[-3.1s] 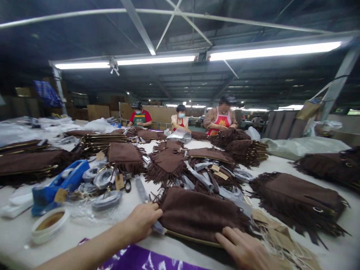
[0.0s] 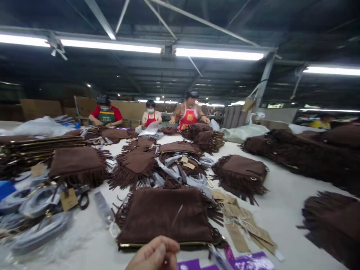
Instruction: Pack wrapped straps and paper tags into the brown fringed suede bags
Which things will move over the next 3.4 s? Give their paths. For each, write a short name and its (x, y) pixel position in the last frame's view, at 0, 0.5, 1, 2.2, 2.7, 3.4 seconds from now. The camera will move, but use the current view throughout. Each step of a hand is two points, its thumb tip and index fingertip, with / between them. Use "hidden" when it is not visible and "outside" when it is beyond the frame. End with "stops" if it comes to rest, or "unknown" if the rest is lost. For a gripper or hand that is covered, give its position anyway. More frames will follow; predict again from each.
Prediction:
brown fringed suede bag: (165, 216) (165, 216) (173, 213) (171, 213) (172, 213) (175, 213)

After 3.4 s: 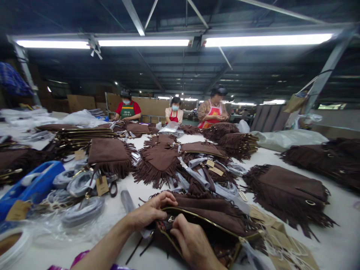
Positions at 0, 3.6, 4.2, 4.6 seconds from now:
brown fringed suede bag: (202, 221) (211, 217) stops
coiled plastic-wrapped strap: hidden (148, 218) (146, 206) (146, 206)
left hand: (164, 222)/(174, 205) (171, 197)/(169, 202) (169, 201)/(179, 196) (169, 201)/(178, 197)
right hand: (175, 231)/(173, 233) (176, 220)/(174, 232) (174, 215)/(175, 230) (174, 216)/(174, 230)

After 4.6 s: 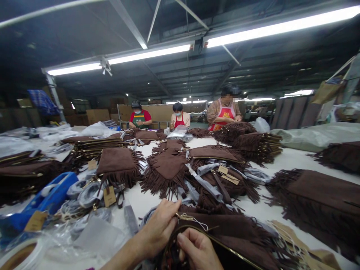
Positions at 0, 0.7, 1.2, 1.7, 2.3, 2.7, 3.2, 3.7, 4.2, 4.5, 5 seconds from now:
brown fringed suede bag: (228, 240) (228, 237) (233, 244) (234, 243) (237, 244) (236, 243) (236, 242) (236, 243) (235, 242) (236, 243) (233, 244)
coiled plastic-wrapped strap: (150, 221) hidden hidden (153, 221) (158, 221) (160, 222) (161, 221) (160, 223) stops
thin plastic tag fastener: hidden hidden (191, 218) (188, 226) (187, 231) (190, 233) (190, 232) (189, 236) (189, 237) (189, 241) (191, 242)
left hand: (174, 216)/(185, 211) (180, 220)/(183, 229) (180, 221)/(181, 223) (181, 230)/(182, 236) (185, 235)/(184, 238) (187, 248)/(187, 250) (186, 243)/(185, 246) (184, 236)/(184, 242) (183, 238)/(184, 245) (184, 243)/(186, 250) (184, 243)/(185, 250)
right hand: (180, 234)/(182, 251) (180, 229)/(181, 248) (193, 232)/(191, 229) (192, 228)/(191, 220) (190, 233)/(189, 219) (192, 227)/(189, 216) (191, 229)/(188, 238) (193, 239)/(188, 243) (194, 239)/(192, 250) (194, 242)/(194, 255) (193, 243)/(197, 261)

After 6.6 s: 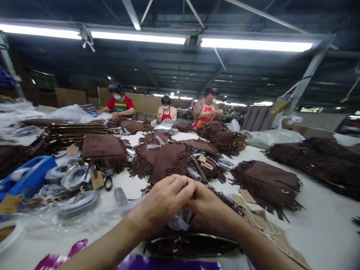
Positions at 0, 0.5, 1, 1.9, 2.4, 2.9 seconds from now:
brown fringed suede bag: (194, 225) (193, 216) (199, 210) (197, 217) (199, 216) (189, 212)
coiled plastic-wrapped strap: (177, 216) (181, 229) (184, 240) hidden hidden hidden
left hand: (179, 200)/(192, 194) (162, 221)/(168, 225) (176, 218)/(178, 229) (173, 224)/(173, 234) (172, 227)/(174, 237) (173, 228)/(186, 222)

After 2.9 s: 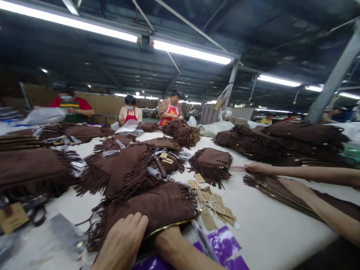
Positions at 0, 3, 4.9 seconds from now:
brown fringed suede bag: (147, 214) (155, 208) (45, 257)
left hand: (131, 238)/(145, 225) (122, 243)/(133, 235) unknown

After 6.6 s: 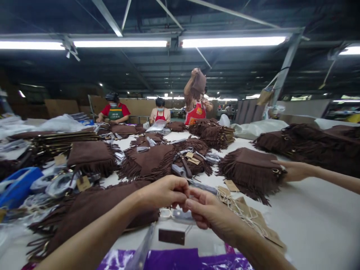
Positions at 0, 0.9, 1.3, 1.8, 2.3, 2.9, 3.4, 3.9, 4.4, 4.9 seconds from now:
plastic-wrapped wrist strap: (201, 187) (182, 184) (174, 176) (174, 178) (173, 177) (171, 177) (172, 177) (176, 190) (178, 191) (182, 189)
left hand: (188, 204)/(188, 203) (163, 198)/(159, 200) (155, 193)/(153, 189) (154, 197)/(155, 189) (153, 207)/(158, 192) (150, 200)/(157, 191) (151, 202)/(157, 192) (150, 214)/(164, 197) (142, 201)/(154, 180) (148, 195)/(151, 184)
right hand: (183, 202)/(181, 202) (169, 216)/(175, 224) (156, 208)/(160, 217) (155, 202)/(157, 210) (152, 192)/(156, 200) (161, 201)/(163, 208) (156, 203)/(159, 212) (156, 209)/(162, 216) (158, 206)/(161, 210) (152, 195)/(156, 205)

